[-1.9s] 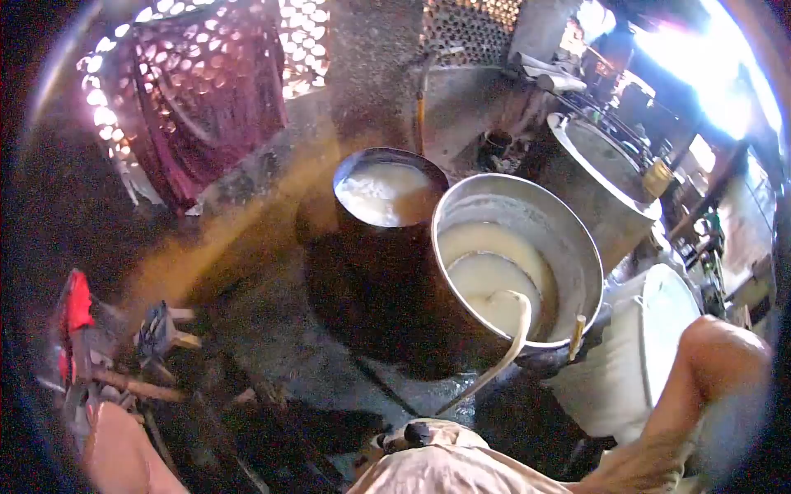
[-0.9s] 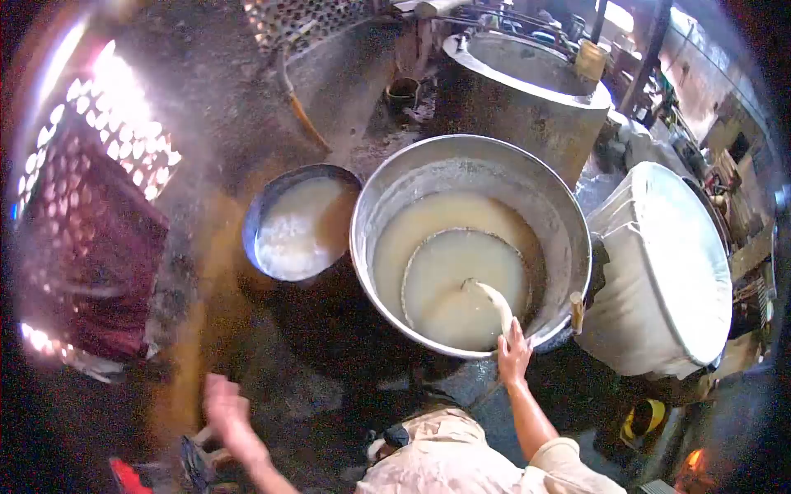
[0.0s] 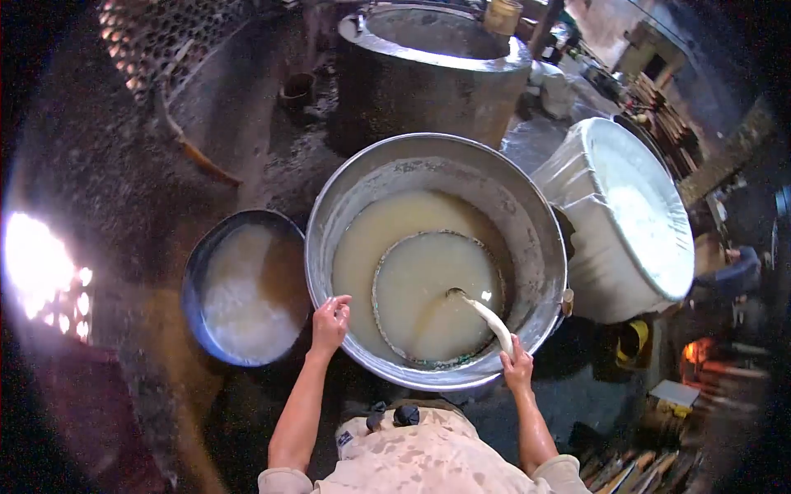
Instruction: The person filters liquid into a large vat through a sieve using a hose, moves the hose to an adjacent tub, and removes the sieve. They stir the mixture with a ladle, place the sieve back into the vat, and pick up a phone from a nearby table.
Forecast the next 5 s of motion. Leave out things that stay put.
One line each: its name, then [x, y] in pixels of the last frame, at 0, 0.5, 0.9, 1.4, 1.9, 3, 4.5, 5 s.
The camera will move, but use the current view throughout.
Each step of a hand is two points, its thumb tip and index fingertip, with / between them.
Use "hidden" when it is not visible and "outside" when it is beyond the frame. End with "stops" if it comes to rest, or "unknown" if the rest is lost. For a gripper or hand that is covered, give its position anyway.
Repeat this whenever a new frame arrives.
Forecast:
white rubber hose: [497, 327] [477, 335] [473, 345] [476, 348] stops
right hand: [501, 355]/[513, 336] [482, 360]/[498, 344] [470, 364]/[489, 347] stops

